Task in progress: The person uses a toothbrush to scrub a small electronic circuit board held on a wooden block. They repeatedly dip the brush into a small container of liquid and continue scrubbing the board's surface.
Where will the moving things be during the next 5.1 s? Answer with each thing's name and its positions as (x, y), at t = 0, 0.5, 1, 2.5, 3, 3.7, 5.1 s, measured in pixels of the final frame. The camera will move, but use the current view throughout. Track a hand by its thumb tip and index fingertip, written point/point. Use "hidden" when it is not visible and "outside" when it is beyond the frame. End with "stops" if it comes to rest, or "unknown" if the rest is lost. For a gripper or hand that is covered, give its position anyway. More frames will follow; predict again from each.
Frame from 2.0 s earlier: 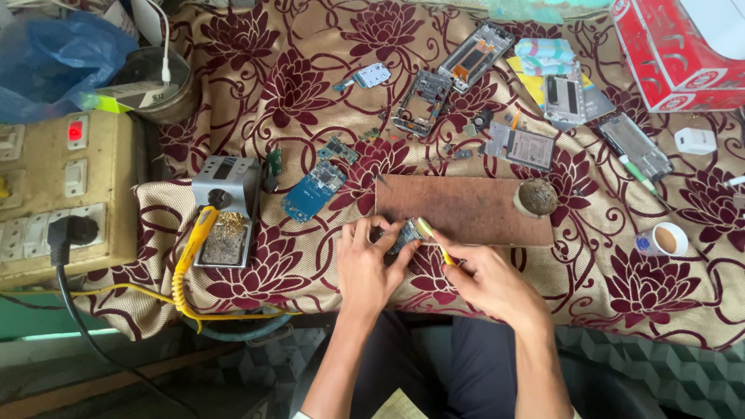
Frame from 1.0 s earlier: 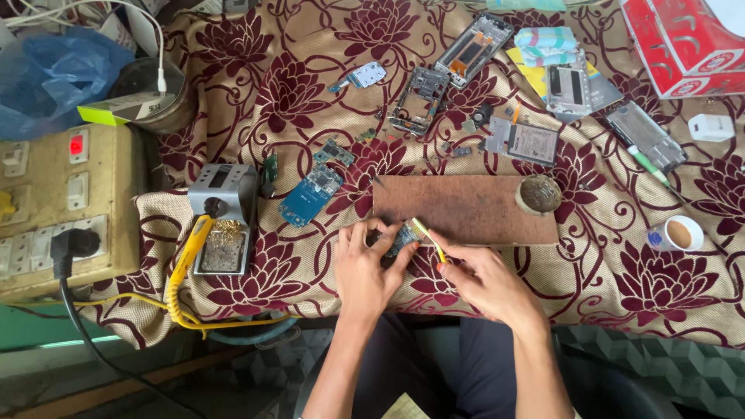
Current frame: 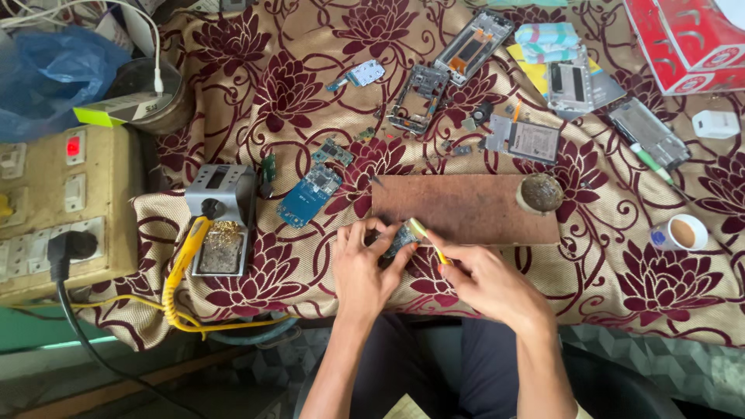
yellow toothbrush: (443, 260) (434, 252) (434, 257) (461, 268) (459, 269) (456, 273) (457, 276)
right hand: (443, 264)/(434, 243) (435, 259)/(426, 231) (431, 264)/(420, 230) (454, 271)/(449, 261) (458, 258)/(446, 227) (441, 270)/(426, 235) (445, 276)/(432, 241)

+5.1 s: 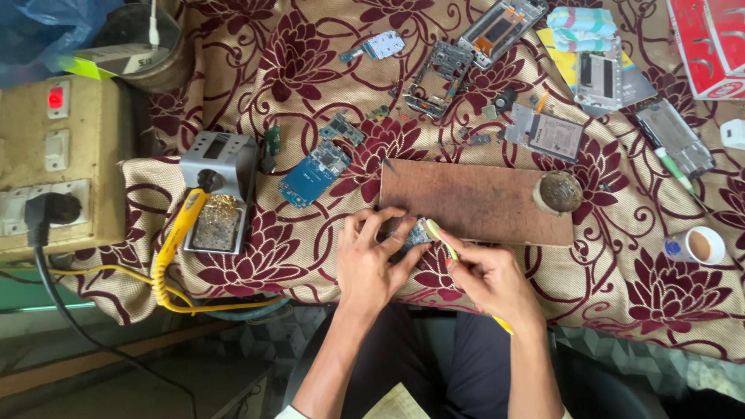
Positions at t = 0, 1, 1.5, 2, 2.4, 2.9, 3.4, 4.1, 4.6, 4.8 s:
yellow toothbrush: (463, 270) (462, 267) (462, 267) (456, 263) (452, 260) (457, 271) (457, 261) (449, 268) (452, 274) (457, 276)
right hand: (451, 269)/(440, 232) (451, 264)/(438, 227) (446, 262)/(436, 230) (445, 260)/(430, 225) (438, 261)/(425, 226) (441, 260)/(429, 228) (439, 260)/(426, 226) (435, 265)/(425, 227) (440, 263)/(429, 231) (441, 268)/(429, 233)

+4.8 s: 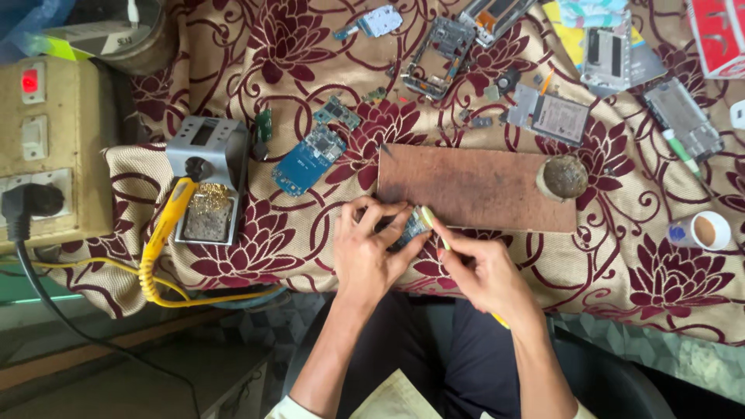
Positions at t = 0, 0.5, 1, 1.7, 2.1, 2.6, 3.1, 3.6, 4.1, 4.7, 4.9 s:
yellow toothbrush: (459, 263) (454, 254) (452, 268) (450, 267) (472, 275) (469, 280) (461, 274) (450, 245) (450, 249) (443, 235) (449, 247)
right hand: (442, 255)/(431, 220) (437, 254)/(424, 225) (432, 249)/(428, 210) (438, 264)/(435, 226) (479, 258)/(464, 228) (474, 264)/(457, 245) (460, 270)/(454, 241) (442, 245)/(442, 210) (454, 258)/(445, 225) (448, 243)/(436, 208) (454, 260)/(442, 220)

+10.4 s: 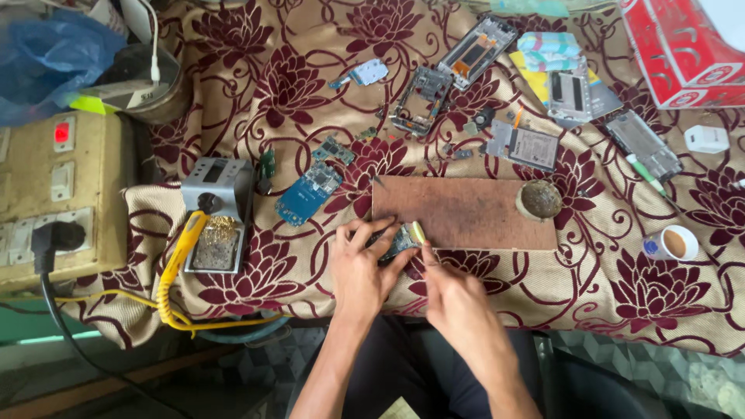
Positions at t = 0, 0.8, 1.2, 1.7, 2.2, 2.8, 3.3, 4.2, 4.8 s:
right hand: (431, 283)/(423, 245) (437, 280)/(427, 238) (431, 275)/(422, 247) (443, 272)/(432, 262) (431, 264)/(423, 243) (432, 272)/(420, 245) (427, 268)/(421, 226) (434, 279)/(421, 241) (434, 280)/(424, 239)

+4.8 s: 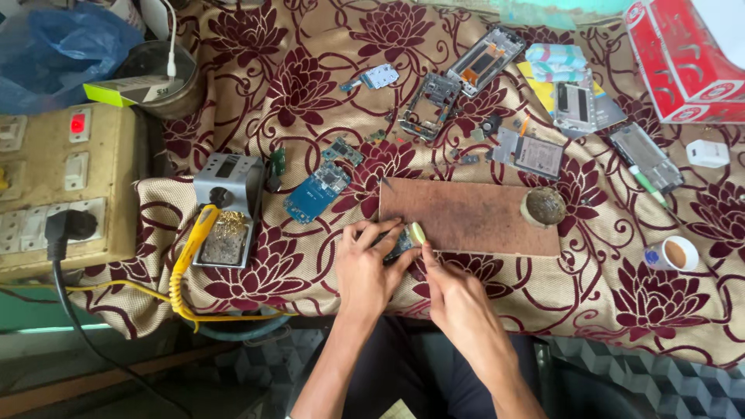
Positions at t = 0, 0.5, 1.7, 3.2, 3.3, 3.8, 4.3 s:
yellow toothbrush: (433, 270) (429, 268) (435, 273) (432, 268) (441, 280) (446, 261) (470, 265)
small circuit board with metal connector: (402, 242) (400, 242) (401, 240) (405, 243) (406, 242) (417, 249) (401, 242)
right hand: (436, 282)/(428, 241) (433, 279)/(424, 241) (430, 285)/(421, 248) (432, 280)/(426, 242) (436, 289)/(430, 255) (442, 270)/(444, 237) (468, 279)/(474, 239)

